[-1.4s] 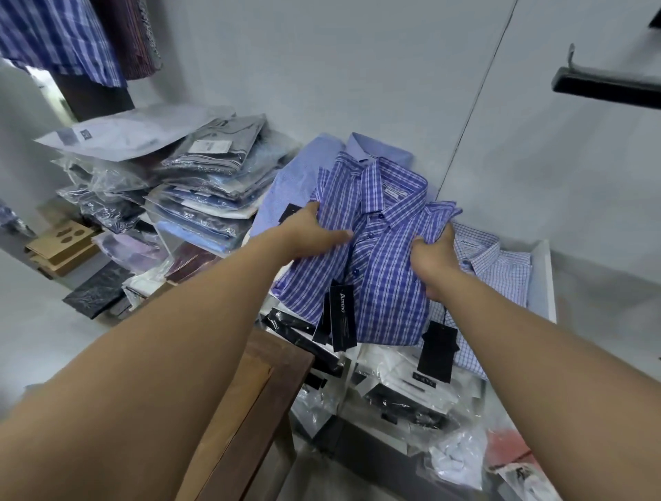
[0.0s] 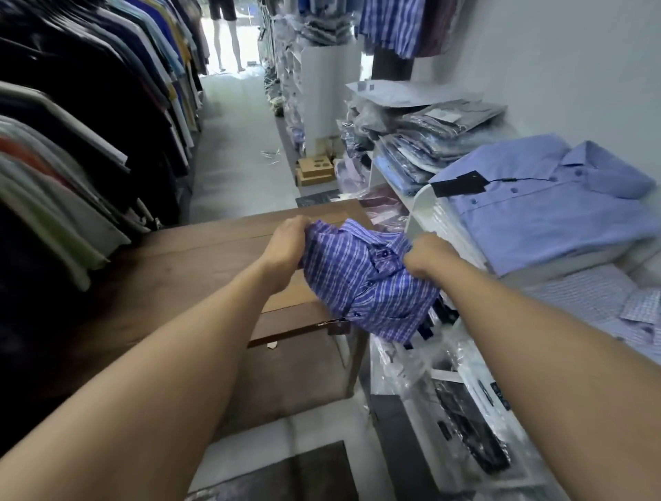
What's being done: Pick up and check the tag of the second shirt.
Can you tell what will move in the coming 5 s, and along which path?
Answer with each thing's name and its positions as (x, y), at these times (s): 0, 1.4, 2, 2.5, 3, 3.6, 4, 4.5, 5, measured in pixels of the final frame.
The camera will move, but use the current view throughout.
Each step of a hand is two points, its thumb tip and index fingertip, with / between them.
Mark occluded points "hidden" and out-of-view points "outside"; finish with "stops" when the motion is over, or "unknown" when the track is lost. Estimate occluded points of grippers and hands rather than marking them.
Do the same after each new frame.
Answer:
blue plaid shirt: (367, 279) (220, 350) (245, 286) (242, 262) (243, 265) (242, 268) (243, 273) stops
bunch of black hang tags: hidden (196, 426) (238, 342) (232, 327) (235, 335) stops
left hand: (310, 225)/(314, 236) (169, 260)/(167, 254) (186, 222)/(182, 229) (199, 179)/(180, 183) (229, 203)/(228, 205) (233, 211)/(228, 208) (225, 209)/(223, 208) (217, 207)/(213, 202) (219, 206)/(219, 201)
right hand: (415, 262)/(423, 249) (255, 251)/(245, 253) (251, 189)/(263, 204) (235, 193)/(243, 188) (234, 196)/(238, 190) (240, 204)/(248, 185) (233, 212)/(240, 206) (235, 208)/(237, 204) (242, 209)/(242, 207)

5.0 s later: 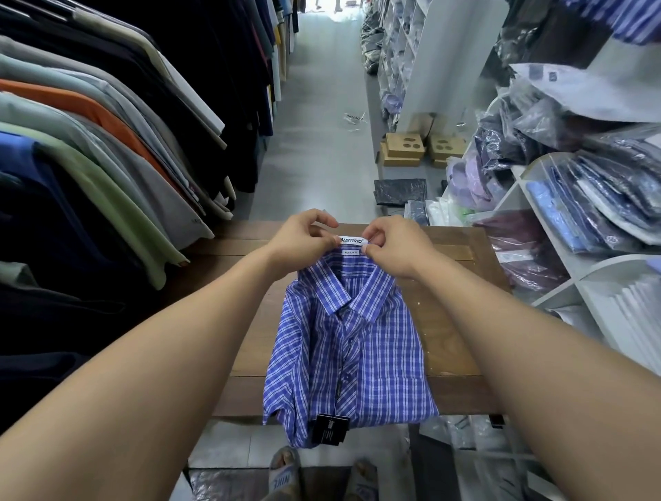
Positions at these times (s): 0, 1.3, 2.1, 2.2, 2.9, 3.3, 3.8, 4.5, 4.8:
blue plaid shirt: (349, 341) (350, 346) (351, 342) (351, 340) (378, 314) (391, 307) stops
bunch of black hang tags: (329, 430) (329, 430) (334, 430) (335, 429) (359, 399) (371, 392) (371, 393) (367, 389) (365, 395)
left hand: (336, 236)/(335, 227) (335, 245)/(330, 231) (343, 241)/(331, 227) (343, 236)/(331, 223) (358, 164)/(324, 139) (378, 119)/(337, 87) (383, 125)/(345, 79) (376, 116)/(339, 85) (366, 119)/(334, 90)
right hand: (363, 244)/(362, 240) (368, 250)/(369, 238) (374, 248)/(381, 239) (375, 246)/(382, 237) (413, 178)/(419, 156) (444, 136)/(443, 111) (467, 138)/(465, 107) (467, 134)/(455, 108) (468, 141)/(450, 117)

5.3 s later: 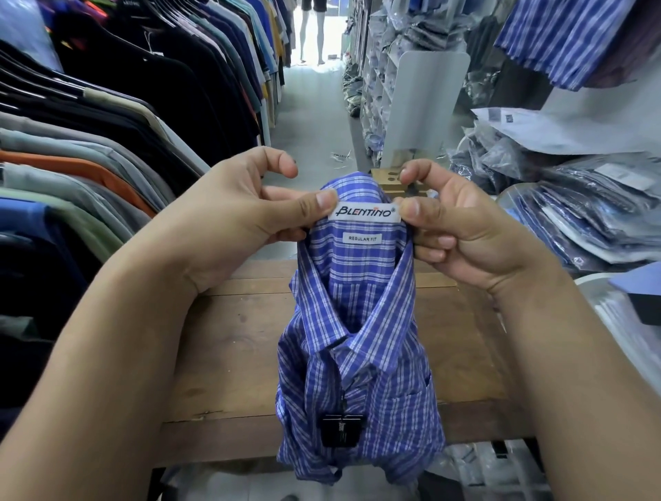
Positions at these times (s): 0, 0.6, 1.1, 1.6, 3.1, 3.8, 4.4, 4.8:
blue plaid shirt: (358, 343) (351, 348) (345, 342) (342, 333) (343, 324) stops
bunch of black hang tags: (341, 431) (336, 432) (333, 428) (329, 416) (334, 393) (336, 392) (338, 395) (339, 398)
left hand: (329, 197)/(297, 169) (325, 184)/(303, 183) (319, 164)/(291, 166) (321, 203)/(328, 195) (333, 194)/(318, 168) (327, 182)/(318, 170) (323, 179)/(311, 164) (333, 182)/(318, 165)
right hand: (409, 210)/(402, 183) (376, 200)/(392, 188) (355, 209)/(359, 195) (370, 183)/(391, 167) (350, 193)/(366, 181) (356, 198)/(370, 187) (360, 199)/(379, 186) (365, 203)/(391, 184)

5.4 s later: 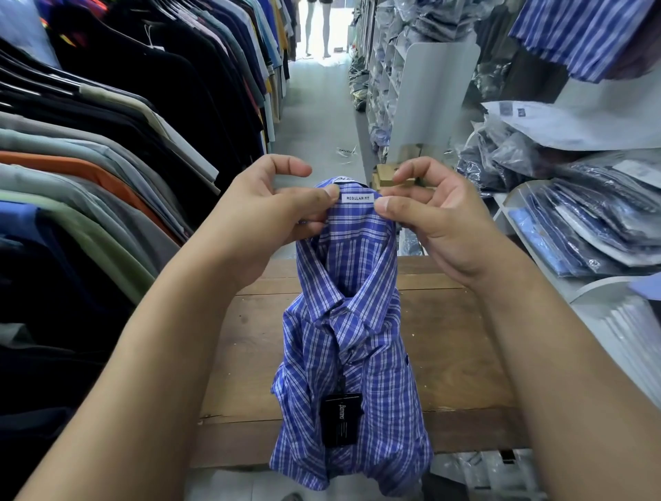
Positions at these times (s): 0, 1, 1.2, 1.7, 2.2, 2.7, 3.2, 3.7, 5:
blue plaid shirt: (350, 341) (355, 339) (355, 340) (355, 341) (356, 341) (362, 339) (351, 330) (338, 330) (389, 356)
bunch of black hang tags: (341, 420) (343, 417) (343, 419) (346, 421) (346, 420) (348, 421) (348, 418) (333, 408) (354, 365)
left hand: (337, 190)/(313, 171) (333, 194)/(307, 176) (336, 194)/(308, 177) (340, 189)/(313, 172) (343, 194)/(324, 170) (363, 210)/(349, 213) (357, 198)/(360, 179) (319, 194)/(328, 175) (353, 303)/(350, 322)
right hand: (376, 207)/(395, 180) (374, 207)/(392, 180) (377, 207)/(394, 180) (385, 207)/(395, 175) (387, 214)/(397, 183) (378, 201)/(401, 184) (385, 210)/(406, 185) (365, 225)/(370, 202) (361, 258)/(372, 234)

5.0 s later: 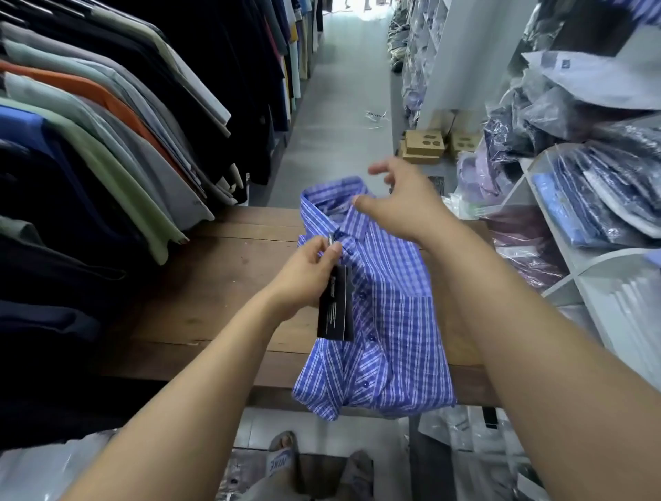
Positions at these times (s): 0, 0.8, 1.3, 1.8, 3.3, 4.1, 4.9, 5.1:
blue plaid shirt: (377, 305) (363, 334) stops
bunch of black hang tags: (335, 303) (322, 229) (288, 228) (303, 229) (311, 235) (317, 235) (325, 239) (327, 239)
left hand: (340, 243)/(335, 261) (299, 211)/(306, 203) (265, 209)/(280, 220) (288, 224)/(293, 217) (282, 221)/(292, 193) (286, 205)/(310, 219) (312, 203)/(312, 217) (291, 188)/(300, 215)
right hand: (350, 196)/(366, 174) (329, 205)/(329, 216) (306, 210)/(312, 216) (310, 218)/(313, 216) (332, 223)/(335, 220) (333, 233)/(340, 222) stops

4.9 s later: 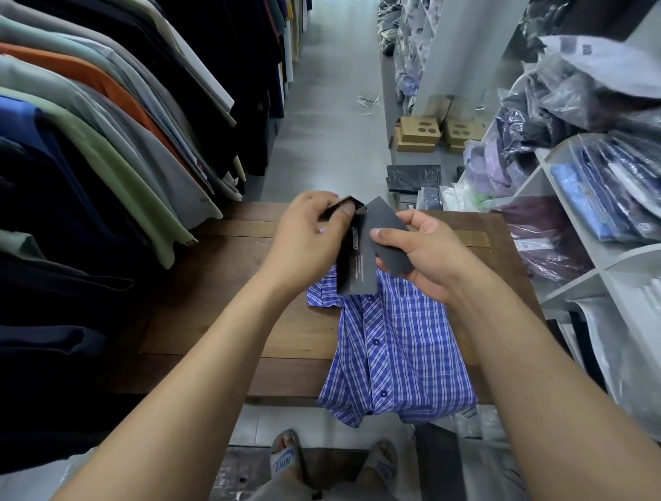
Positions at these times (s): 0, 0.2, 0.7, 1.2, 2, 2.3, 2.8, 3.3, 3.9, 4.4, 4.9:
bunch of black hang tags: (365, 243) (366, 243) (374, 233) (363, 241) (367, 230) (356, 235) (346, 230) (350, 227) (354, 236) (360, 224) (361, 224)
left hand: (353, 204)/(349, 219) (328, 188)/(336, 217) (346, 228)/(358, 234) (338, 231)/(328, 228) (348, 197)/(342, 220) (350, 195)/(347, 210) (335, 216)/(318, 191) (337, 214)/(345, 206) (343, 221)/(352, 216) (350, 219)/(361, 218) (352, 220)/(364, 215)
right hand: (370, 233)/(381, 224) (371, 238)/(380, 223) (385, 223)/(386, 209) (398, 217)/(396, 221) (393, 234)/(374, 239) (372, 267)/(362, 251) (370, 255)/(359, 249) (375, 262)/(365, 237) (377, 271)/(365, 240) (385, 262)/(374, 225) (382, 262)/(371, 225)

